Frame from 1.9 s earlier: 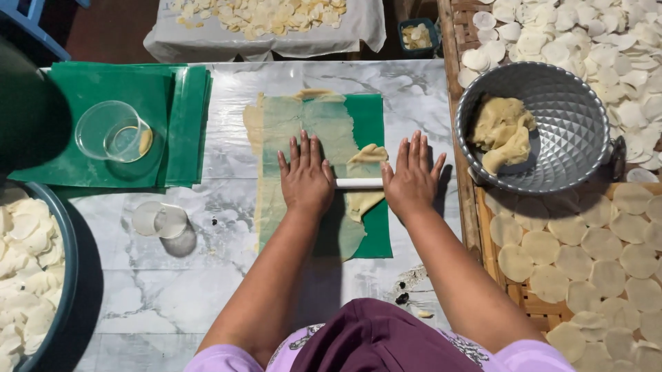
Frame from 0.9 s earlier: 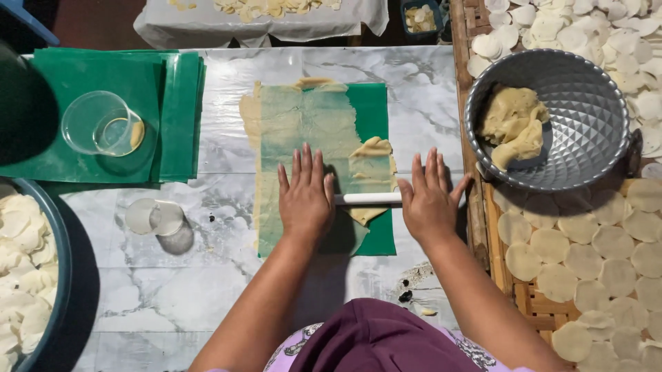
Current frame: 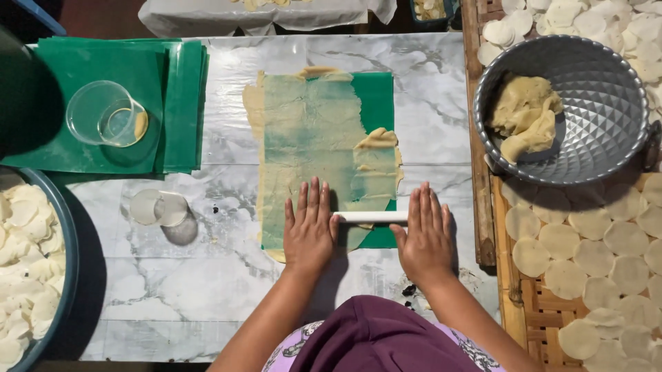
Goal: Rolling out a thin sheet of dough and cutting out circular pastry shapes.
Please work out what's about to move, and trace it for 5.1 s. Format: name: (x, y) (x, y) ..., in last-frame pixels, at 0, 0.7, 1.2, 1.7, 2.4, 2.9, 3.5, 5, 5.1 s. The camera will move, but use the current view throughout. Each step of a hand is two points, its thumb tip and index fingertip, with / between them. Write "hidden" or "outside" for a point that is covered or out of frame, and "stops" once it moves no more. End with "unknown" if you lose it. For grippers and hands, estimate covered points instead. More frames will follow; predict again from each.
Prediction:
white rolling pin: (371, 217) (367, 208) (370, 231) (373, 234) (375, 243) (376, 197) (372, 143) (375, 131) (373, 124)
left hand: (337, 215)/(325, 185) (335, 206)/(325, 178) (341, 231)/(330, 199) (345, 240)/(335, 207) (329, 255)/(341, 233) (343, 214)/(339, 187) (347, 102)/(331, 79) (349, 136)/(338, 109) (350, 114)/(336, 91)
right hand: (390, 225)/(414, 192) (392, 201)/(404, 175) (391, 234)/(410, 200) (389, 243)/(414, 207) (413, 254)/(413, 225) (399, 210)/(415, 180) (391, 94)/(413, 70) (395, 132)/(415, 101) (390, 109)/(410, 85)

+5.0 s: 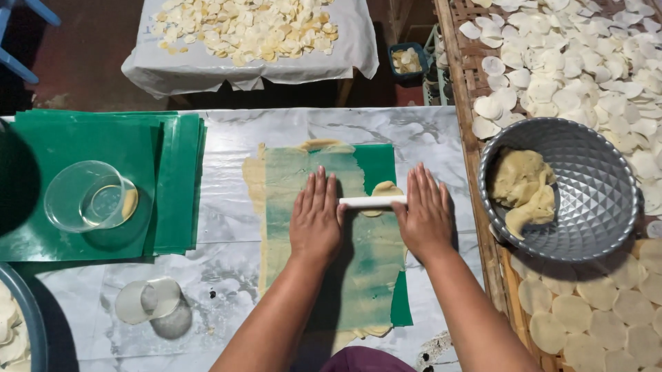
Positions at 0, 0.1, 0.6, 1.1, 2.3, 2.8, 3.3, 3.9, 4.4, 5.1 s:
white rolling pin: (371, 202) (369, 192) (368, 198) (367, 211) (363, 196) (365, 196) (370, 236) (349, 283) (351, 291) (353, 293)
left hand: (345, 207)/(332, 178) (345, 183)/(330, 158) (336, 203)/(336, 194) (343, 207)/(330, 182) (345, 178)/(328, 150) (346, 186)/(335, 157) (342, 203)/(324, 170) (316, 303)/(319, 275) (329, 310)/(320, 291) (329, 317)/(319, 296)
right hand: (391, 202)/(411, 172) (385, 177)/(403, 152) (393, 204)/(397, 188) (378, 205)/(396, 174) (374, 175)/(398, 145) (378, 184)/(400, 152) (392, 192)/(413, 165) (447, 265)/(439, 256) (534, 197)/(524, 201) (541, 182)/(532, 193)

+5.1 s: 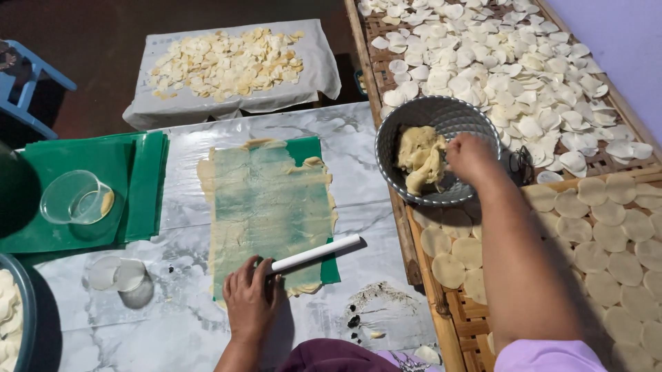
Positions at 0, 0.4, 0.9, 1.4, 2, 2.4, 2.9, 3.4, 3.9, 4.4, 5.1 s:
white rolling pin: (301, 258) (302, 258) (299, 237) (279, 234) (325, 236) (322, 234) (323, 240) (326, 230) (324, 237) (325, 233) (324, 244)
small piece of dough: (443, 155) (462, 150) (382, 222) (330, 244) (335, 248) (335, 248) (335, 248) (335, 248) (335, 248) (335, 248) (340, 252)
left hand: (279, 279)/(270, 260) (278, 280)/(270, 261) (273, 266)/(266, 256) (256, 264)/(246, 257) (298, 243)/(301, 230) (300, 234)/(293, 211) (297, 243)/(287, 217) (298, 221)/(285, 196) (292, 223)/(283, 201) (293, 215)/(282, 192) (287, 254)/(287, 241)
right hand: (451, 148)/(447, 158) (469, 147)/(472, 142) (391, 227)/(390, 196) (342, 237)/(342, 227) (346, 228)/(363, 232) (349, 221)/(360, 228) (342, 242)/(359, 213) (348, 216)/(361, 224) (353, 216)/(360, 194) (351, 212)/(356, 188) (361, 264)/(371, 254)

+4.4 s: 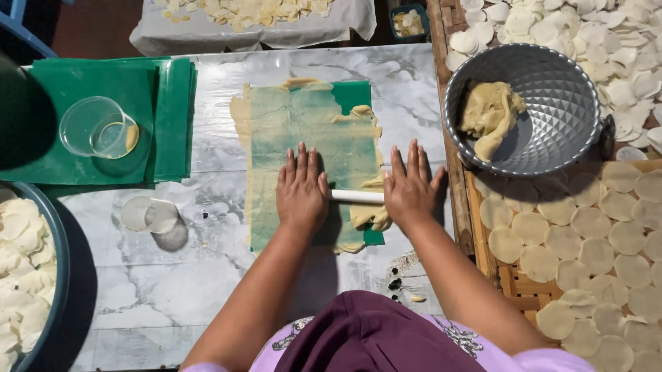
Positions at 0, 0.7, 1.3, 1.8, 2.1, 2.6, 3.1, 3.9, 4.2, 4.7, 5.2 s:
white rolling pin: (358, 196) (355, 208) (346, 193) (353, 206) (350, 204) (348, 188) (356, 216) (360, 222) (360, 216) (358, 210) (363, 210)
small piece of dough: (370, 212) (374, 217) (371, 199) (364, 204) stops
left hand: (325, 176)/(313, 150) (316, 215)/(316, 203) (313, 214)/(304, 200) (322, 219)/(317, 202) (329, 194)/(317, 168) (321, 161)/(307, 134) (321, 224)/(329, 190) (334, 197)/(322, 169) (330, 186)/(319, 160) (329, 180)/(315, 153) (331, 196)/(324, 168)
right hand: (387, 176)/(393, 150) (394, 230)/(406, 221) (359, 226)/(353, 217) (379, 207)/(393, 180) (371, 194)/(390, 168) (366, 160)/(389, 134) (398, 217)/(385, 201) (386, 209)/(397, 221) (392, 197)/(399, 179) (381, 185)/(396, 155) (394, 222)/(389, 205)

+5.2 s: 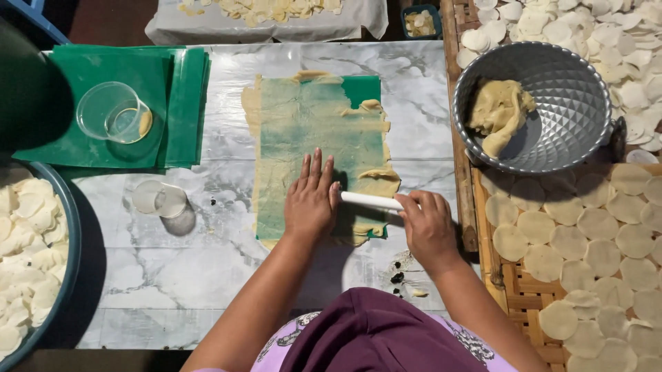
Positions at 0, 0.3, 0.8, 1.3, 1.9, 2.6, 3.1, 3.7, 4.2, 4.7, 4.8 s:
white rolling pin: (369, 200) (366, 196) (365, 199) (367, 204) (364, 190) (358, 219) (359, 222) (362, 230) (361, 229) (362, 173) (361, 165)
left hand: (339, 186)/(332, 159) (337, 184)/(333, 150) (335, 187)/(328, 158) (335, 201)/(324, 172) (334, 179)/(325, 152) (323, 208)/(312, 179) (324, 217)/(314, 187) (327, 231)/(316, 200) (313, 241)/(321, 218) (337, 174)/(323, 148) (336, 157)/(322, 134)
right hand: (400, 214)/(396, 197) (392, 187)/(408, 162) (388, 193)/(407, 169) (386, 209)/(407, 178) (379, 192)/(398, 167) (382, 215)/(406, 186) (382, 221)/(405, 190) (386, 233)/(404, 203) (410, 236)/(401, 216) (378, 176)/(404, 147) (376, 158)/(401, 128)

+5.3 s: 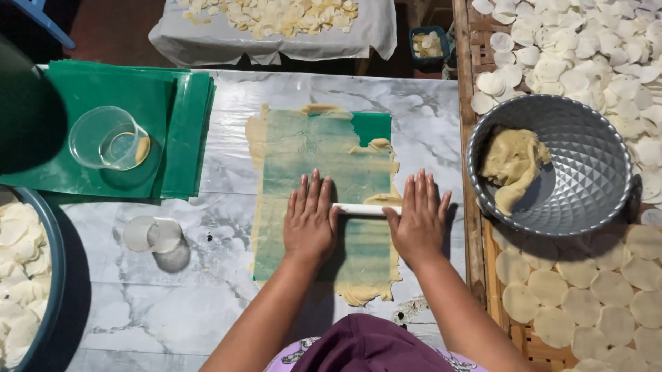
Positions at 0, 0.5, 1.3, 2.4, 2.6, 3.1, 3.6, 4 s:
white rolling pin: (366, 210) (366, 209) (365, 178) (360, 159) (361, 155) (362, 163) (364, 165) (371, 147)
left hand: (338, 209)/(328, 180) (334, 205)/(322, 178) (337, 187)/(325, 160) (338, 133)/(324, 111) (341, 127)/(324, 103) (339, 142)/(324, 119) (341, 152)/(329, 127) (346, 135)/(335, 110)
right hand: (382, 208)/(411, 178) (380, 212)/(406, 181) (378, 196)/(400, 165) (376, 149)/(401, 122) (374, 135)/(402, 111) (373, 157)/(400, 128) (376, 166)/(397, 135) (395, 158)/(398, 128)

